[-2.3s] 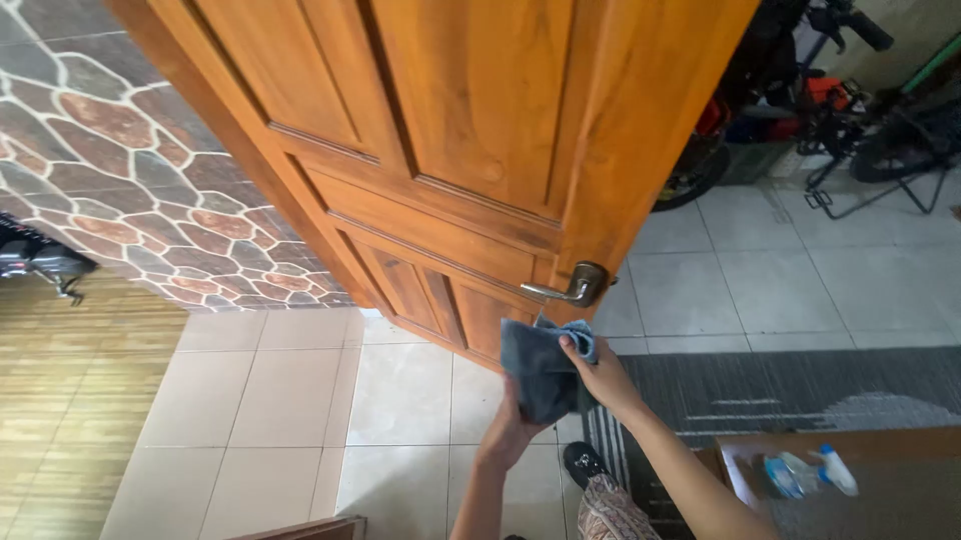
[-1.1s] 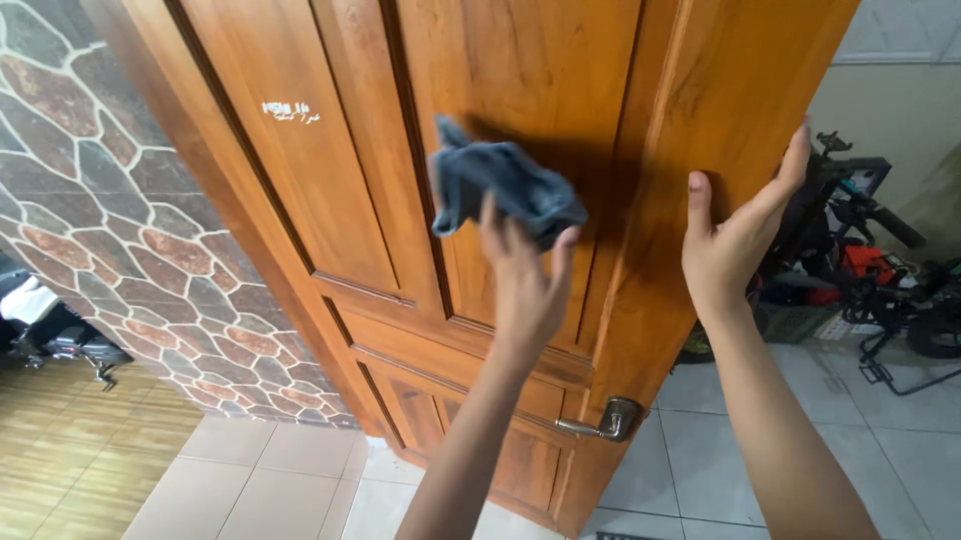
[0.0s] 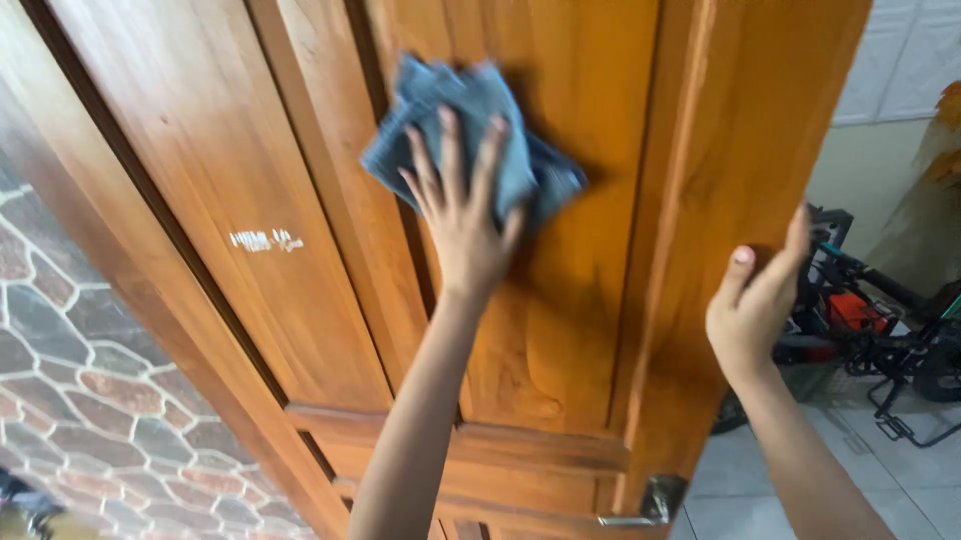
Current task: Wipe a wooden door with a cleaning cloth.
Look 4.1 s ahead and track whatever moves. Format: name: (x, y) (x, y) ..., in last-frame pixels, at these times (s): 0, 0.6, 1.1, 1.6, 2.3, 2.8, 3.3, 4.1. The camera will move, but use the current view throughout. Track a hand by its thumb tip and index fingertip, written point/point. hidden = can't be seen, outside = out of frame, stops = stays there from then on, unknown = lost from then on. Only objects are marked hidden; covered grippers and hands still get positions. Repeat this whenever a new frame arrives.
blue-grey cleaning cloth: (468, 145) (475, 227) (444, 187) (477, 4) (541, 97) (465, 147) (460, 37) (487, 133)
left hand: (524, 200)/(500, 129) (466, 299)/(490, 227) (376, 235)/(354, 164) (415, 244)/(390, 197) (419, 249)/(396, 200) (415, 245)/(389, 196) (412, 257)/(379, 205) (345, 300)/(328, 252)
right hand: (742, 246)/(803, 206) (482, 321)/(468, 289) (425, 277)/(407, 207) (481, 60)/outside (521, 177)/(515, 92) (452, 236)/(425, 171) (504, 99)/(460, 45) (528, 161)/(463, 159)

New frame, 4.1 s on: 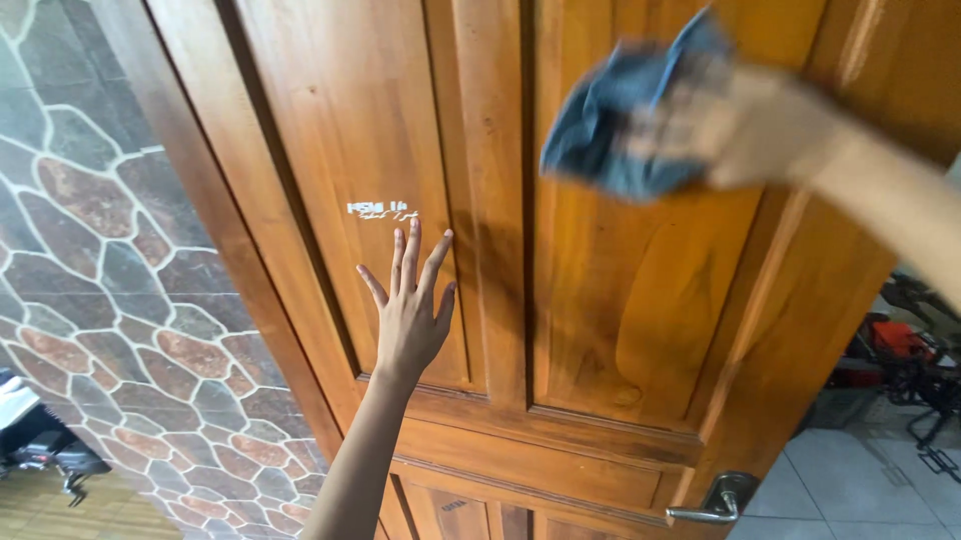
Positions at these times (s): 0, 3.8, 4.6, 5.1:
blue-grey cleaning cloth: (631, 120) (350, 85) (361, 134) (337, 344)
left hand: (452, 285)/(446, 234) (304, 219)/(280, 180) (279, 304)/(269, 274) (279, 335)/(269, 313)
right hand: (668, 151)/(604, 145) (386, 138)/(337, 103) (392, 200)/(352, 147) (364, 351)/(348, 339)

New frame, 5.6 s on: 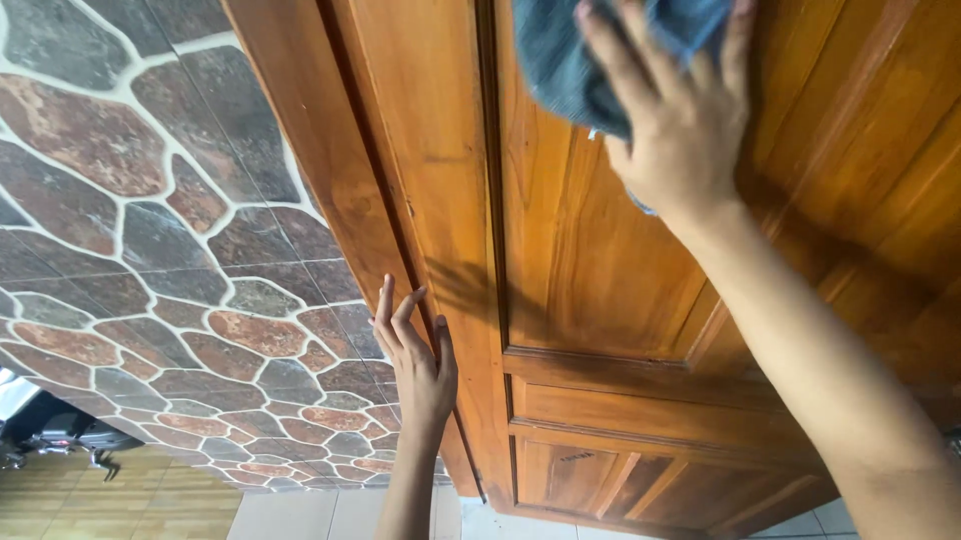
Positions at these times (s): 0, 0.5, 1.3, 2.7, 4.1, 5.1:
blue-grey cleaning cloth: (601, 60) (560, 329) (704, 193) outside outside (838, 408)
left hand: (439, 320)/(420, 292) (495, 320)/(485, 286) (585, 292)/(579, 229) (895, 222)/(915, 148) (870, 179)/(887, 122) (770, 351)/(772, 307)
right hand: (590, 129)/(585, 41) (594, 339)/(561, 332) (706, 260)/(694, 203) outside/(958, 269) outside (876, 467)/(846, 416)

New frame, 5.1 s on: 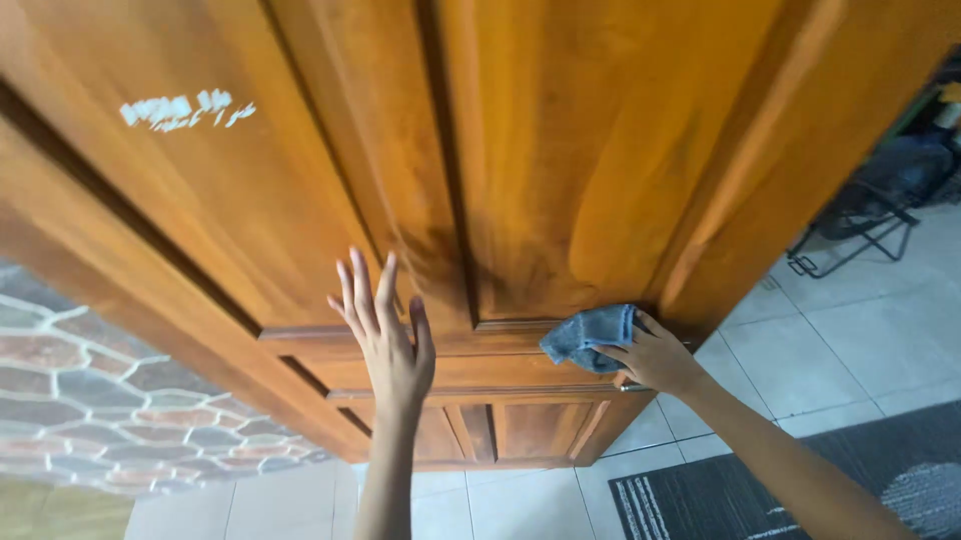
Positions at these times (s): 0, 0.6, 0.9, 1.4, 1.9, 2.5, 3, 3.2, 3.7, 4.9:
blue-grey cleaning cloth: (589, 336) (415, 349) (305, 358) (221, 369) (402, 389) (280, 381) (403, 391) (488, 381) (485, 360) (535, 391)
left hand: (414, 300)/(391, 257) (341, 409)/(297, 386) (268, 412)/(224, 391) (214, 412)/(180, 390) (250, 423)/(226, 395) (246, 435)/(221, 406) (269, 433)/(252, 398) (312, 414)/(299, 378) (360, 381)/(361, 353) (357, 350)/(355, 331)
right hand: (616, 384)/(592, 343) (450, 362)/(431, 349) (349, 364)/(336, 352) (259, 374)/(235, 357) (438, 388)/(421, 383) (314, 369)/(301, 354) (422, 398)/(415, 396) (511, 396)/(492, 382) (512, 383)/(486, 366) (522, 389)/(552, 383)

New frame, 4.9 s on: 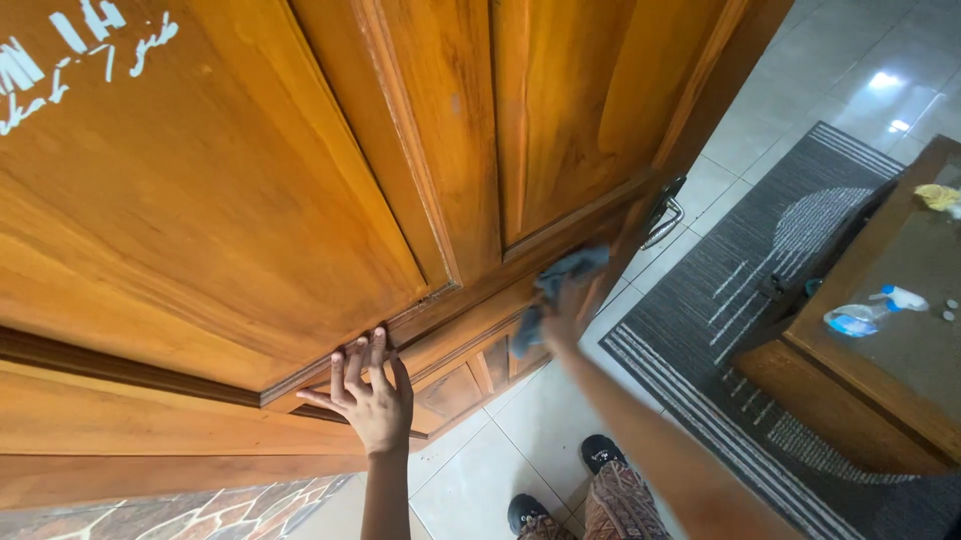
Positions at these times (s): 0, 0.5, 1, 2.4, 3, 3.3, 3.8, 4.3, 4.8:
blue-grey cleaning cloth: (556, 293) (449, 358) (582, 263) (563, 283) (501, 383) (474, 423) hidden hidden hidden
left hand: (389, 354)/(380, 335) (382, 365)/(371, 342) (367, 362)/(361, 341) (433, 389)/(391, 372) (445, 447)/(472, 373) (404, 454)/(403, 419) unknown
right hand: (543, 298)/(567, 275) (457, 335)/(454, 331) (593, 245)/(586, 239) (566, 264)/(568, 245) (502, 358)/(468, 349) (510, 317)/(476, 311) outside unknown

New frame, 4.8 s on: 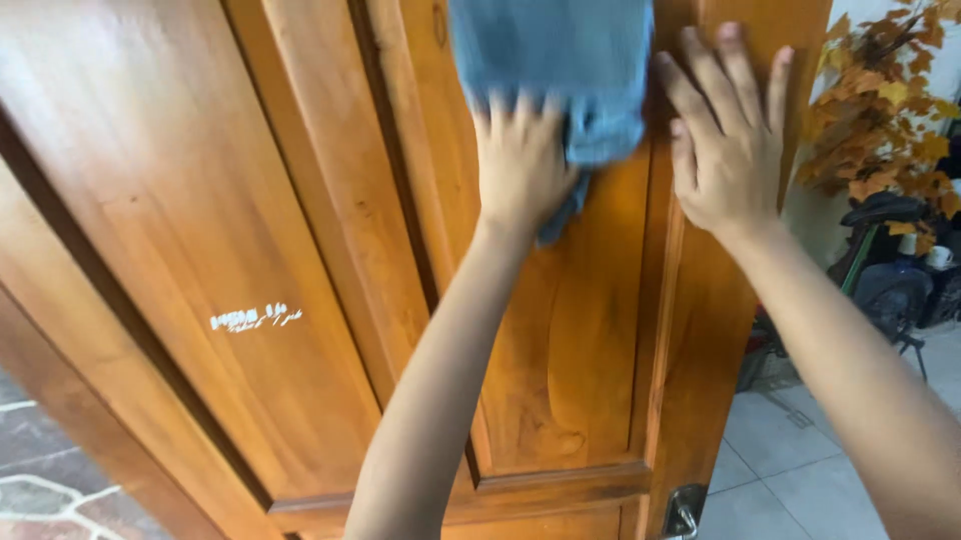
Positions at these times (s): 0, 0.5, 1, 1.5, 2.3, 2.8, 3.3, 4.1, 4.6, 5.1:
blue-grey cleaning cloth: (556, 75) (584, 317) (493, 68) (551, 47) (580, 124) (595, 166) (565, 343) (567, 366) (533, 421) (508, 452)
left hand: (586, 143)/(562, 95) (556, 348)/(582, 305) (520, 117)/(492, 39) (543, 63)/(547, 8) unknown
right hand: (672, 112)/(662, 56) (712, 99)/(743, 29) (716, 108)/(752, 32) (721, 115)/(763, 39) (720, 118)/(765, 38) (731, 109)/(770, 43) (701, 240)/(690, 196) (608, 369)/(572, 324) (576, 410)/(528, 370) (494, 390)/(474, 387)

